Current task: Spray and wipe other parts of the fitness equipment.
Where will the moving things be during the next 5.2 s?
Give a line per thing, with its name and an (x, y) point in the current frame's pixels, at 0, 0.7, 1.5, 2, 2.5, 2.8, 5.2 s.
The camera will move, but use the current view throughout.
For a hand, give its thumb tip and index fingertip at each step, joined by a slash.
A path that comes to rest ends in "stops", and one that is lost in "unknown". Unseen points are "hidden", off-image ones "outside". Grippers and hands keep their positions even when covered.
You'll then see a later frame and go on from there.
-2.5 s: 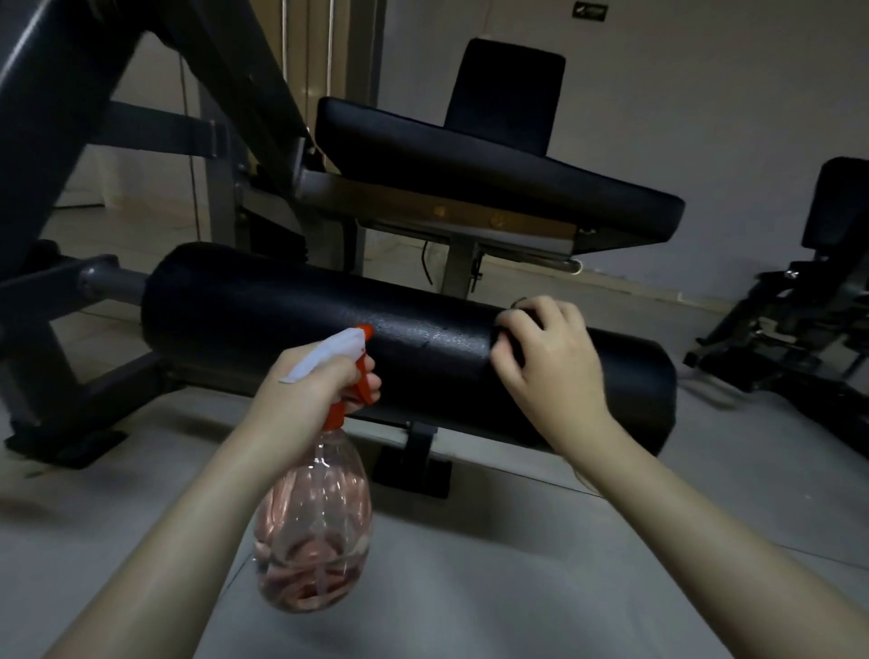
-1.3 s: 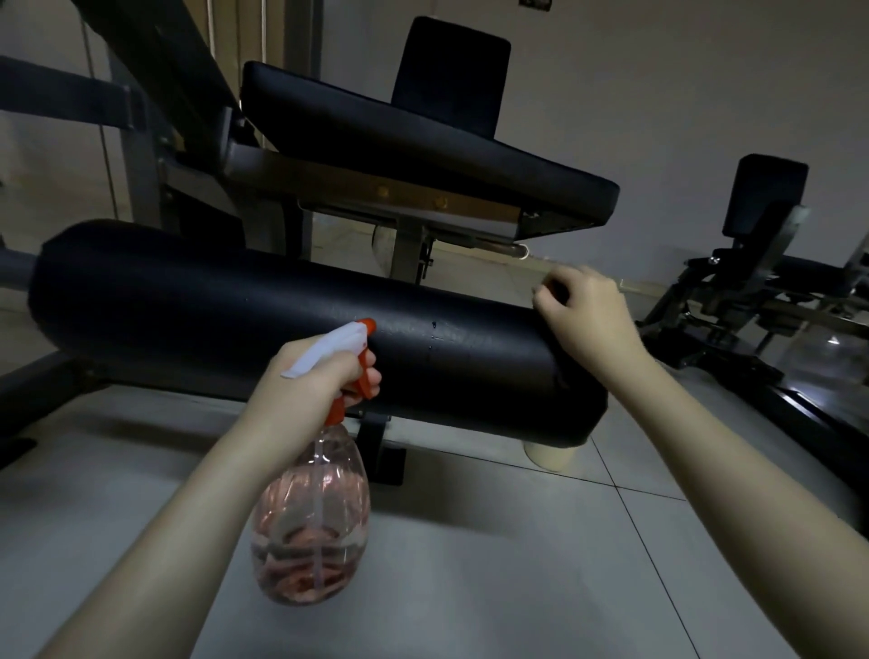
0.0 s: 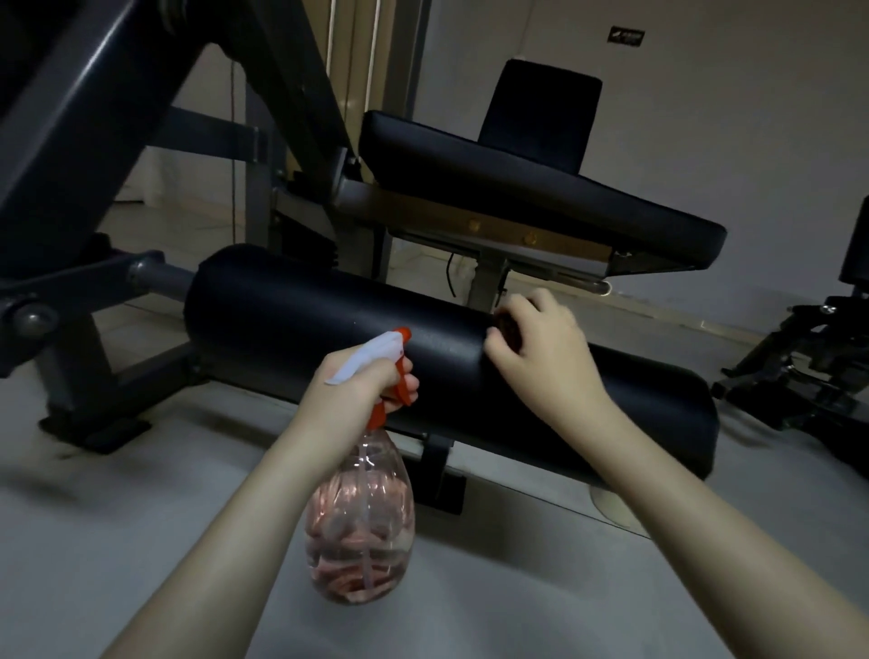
clear pink spray bottle with white and red trigger: (363, 482) (286, 458) (219, 490) (193, 541) (140, 550) (185, 540) hidden
small dark brown cloth: (509, 330) (381, 280) (226, 256) (316, 272) (268, 266) (299, 305) (384, 303)
left hand: (390, 343)/(397, 374) (297, 332)/(309, 345) (250, 368)/(261, 384) (270, 390)/(267, 426) (236, 386)/(238, 419) (251, 380)/(263, 401) unknown
right hand: (491, 322)/(498, 304) (353, 281)/(358, 261) (209, 263)/(208, 230) (289, 282)/(286, 259) (253, 271)/(258, 236) (291, 318)/(281, 283) (369, 327)/(378, 298)

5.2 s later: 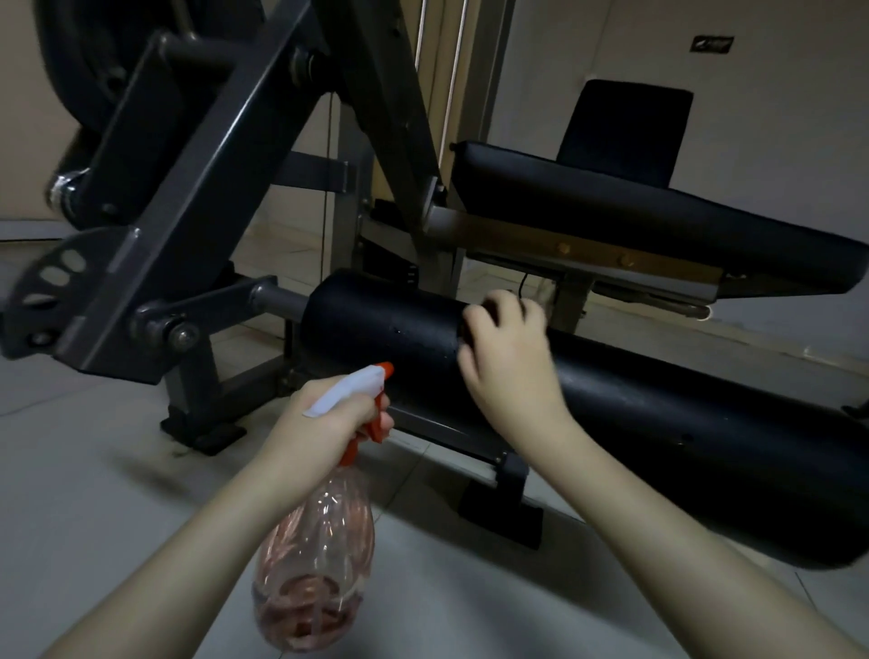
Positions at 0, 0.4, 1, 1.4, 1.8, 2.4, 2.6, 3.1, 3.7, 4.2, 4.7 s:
clear pink spray bottle with white and red trigger: hidden hidden (290, 505) (323, 502) (379, 501) (436, 504) (446, 490) (445, 495) (451, 481) (377, 474) (387, 466)
small dark brown cloth: (482, 326) (454, 333) (411, 343) (467, 364) (564, 385) (675, 367) (785, 408) (727, 400) (592, 363) (589, 344) (539, 316)

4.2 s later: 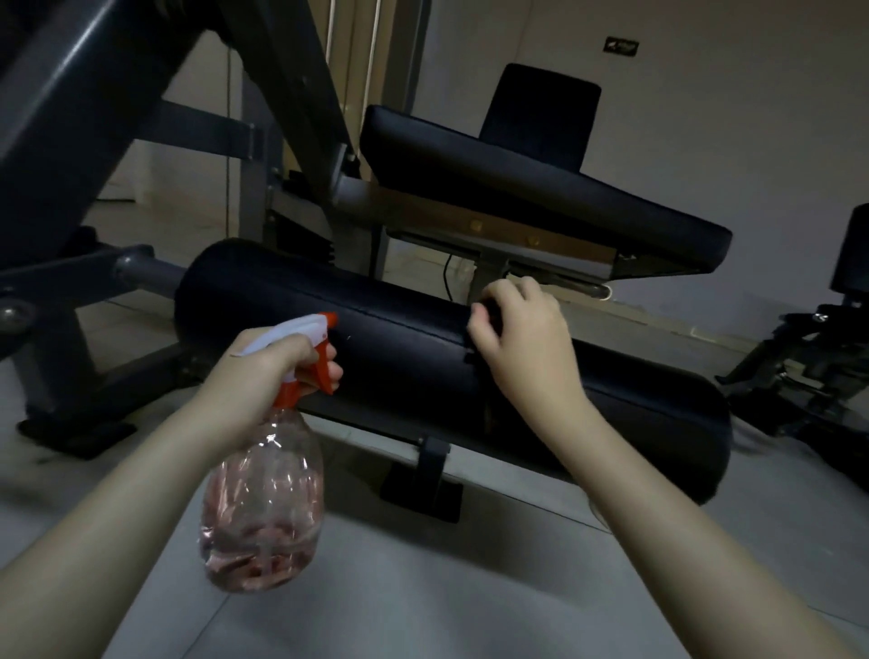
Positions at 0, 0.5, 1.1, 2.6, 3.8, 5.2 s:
clear pink spray bottle with white and red trigger: (269, 465) (286, 455) (290, 459) (188, 439) (199, 430) (237, 434)
small dark brown cloth: (492, 319) (444, 291) (338, 274) (267, 276) (414, 342) (336, 298)
left hand: (315, 347)/(331, 342) (308, 331)/(326, 323) (314, 347)/(333, 332) (186, 316)/(181, 322) (208, 287)/(219, 288) (254, 300)/(260, 315)
right hand: (478, 302)/(486, 298) (425, 292)/(432, 256) (321, 280)/(314, 252) (256, 288)/(257, 248) (401, 377)/(402, 337) (325, 308)/(328, 271)

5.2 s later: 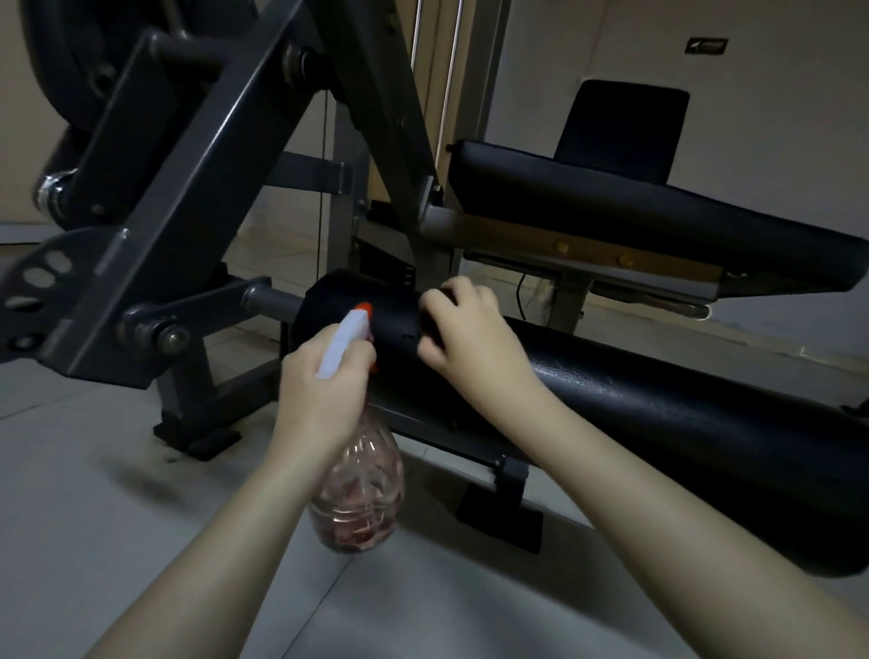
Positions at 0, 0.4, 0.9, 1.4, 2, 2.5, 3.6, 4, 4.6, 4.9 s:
clear pink spray bottle with white and red trigger: (357, 451) (340, 446) (333, 437) (319, 440) (331, 445) (334, 447) (379, 481) (389, 475) (442, 506) (495, 526)
small dark brown cloth: (434, 323) (449, 296) (348, 272) (443, 337) (489, 318) (385, 296) (527, 360) (657, 419) (727, 455) (842, 513)
left hand: (370, 328)/(378, 341) (352, 336)/(357, 342) (345, 327)/(350, 348) (322, 322)/(322, 337) (340, 318)/(343, 336) (344, 332)/(345, 342) (406, 350)/(416, 370) (415, 338)/(433, 359) (483, 393)/(474, 418) (514, 400)/(495, 424)
right hand: (425, 333)/(427, 298) (431, 293)/(440, 276) (333, 270)/(334, 253) (437, 374)/(430, 334) (465, 288)/(470, 282) (374, 299)/(371, 269) (519, 388)/(519, 359) (639, 423)/(646, 396) (703, 472)/(704, 444) (802, 521)/(814, 495)

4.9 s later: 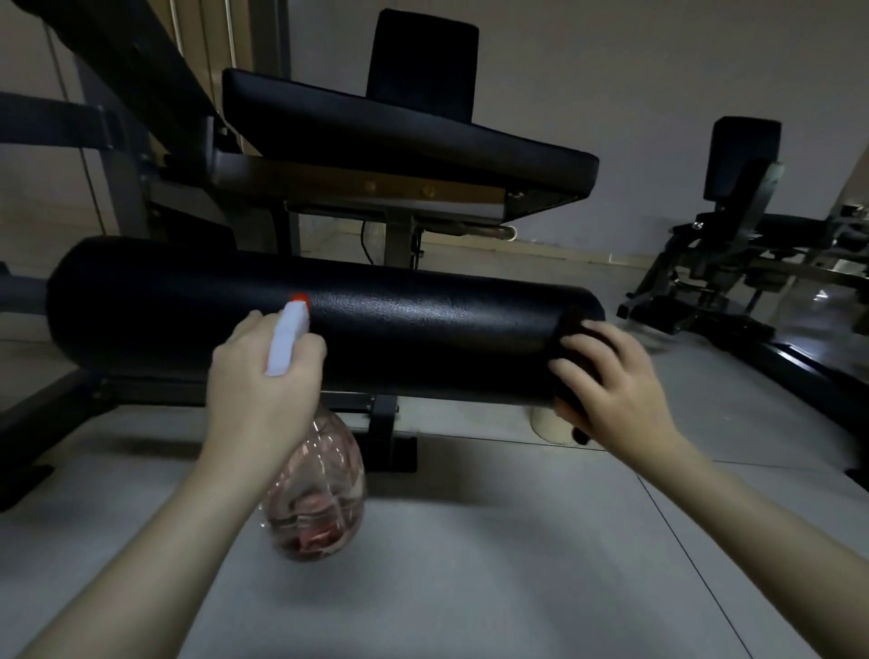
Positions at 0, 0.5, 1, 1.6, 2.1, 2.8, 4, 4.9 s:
clear pink spray bottle with white and red trigger: (311, 451) (288, 452) (201, 458) (213, 446) (139, 454) (85, 448) (88, 448) (118, 492)
small dark brown cloth: (576, 360) (409, 328) (417, 274) (279, 272) (319, 294) (230, 250) (203, 290) (227, 297)
left hand: (306, 333)/(298, 362) (285, 337)/(289, 339) (211, 333)/(220, 343) (214, 328)/(223, 339) (144, 332)/(158, 349) (75, 323)/(78, 326) (75, 317)/(73, 319) (106, 358)/(119, 351)
right hand: (556, 374)/(559, 352) (397, 333)/(397, 312) (397, 269)/(404, 248) (276, 315)/(270, 282) (306, 314)/(314, 293) (205, 245)/(211, 229) (209, 340)/(188, 298) (237, 342)/(214, 305)

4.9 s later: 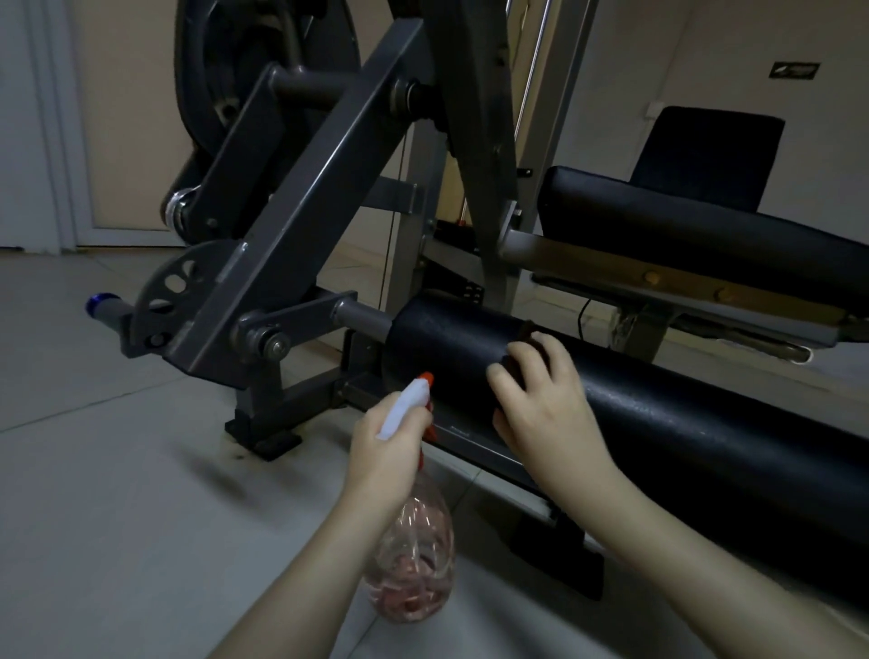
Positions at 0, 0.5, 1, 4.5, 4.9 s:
clear pink spray bottle with white and red trigger: (411, 519) (425, 536) (511, 588) (786, 426) hidden
small dark brown cloth: (517, 364) (514, 369) (654, 423) (699, 435) (624, 384)
left hand: (427, 395)/(445, 395) (462, 396)/(479, 400) (579, 449)/(587, 469) (660, 278)/(677, 318) (632, 18)/(620, 100)
right hand: (512, 408)/(506, 369) (504, 409)/(500, 383) (655, 472)/(635, 442) (649, 393)/(636, 383) (621, 336)/(586, 379)

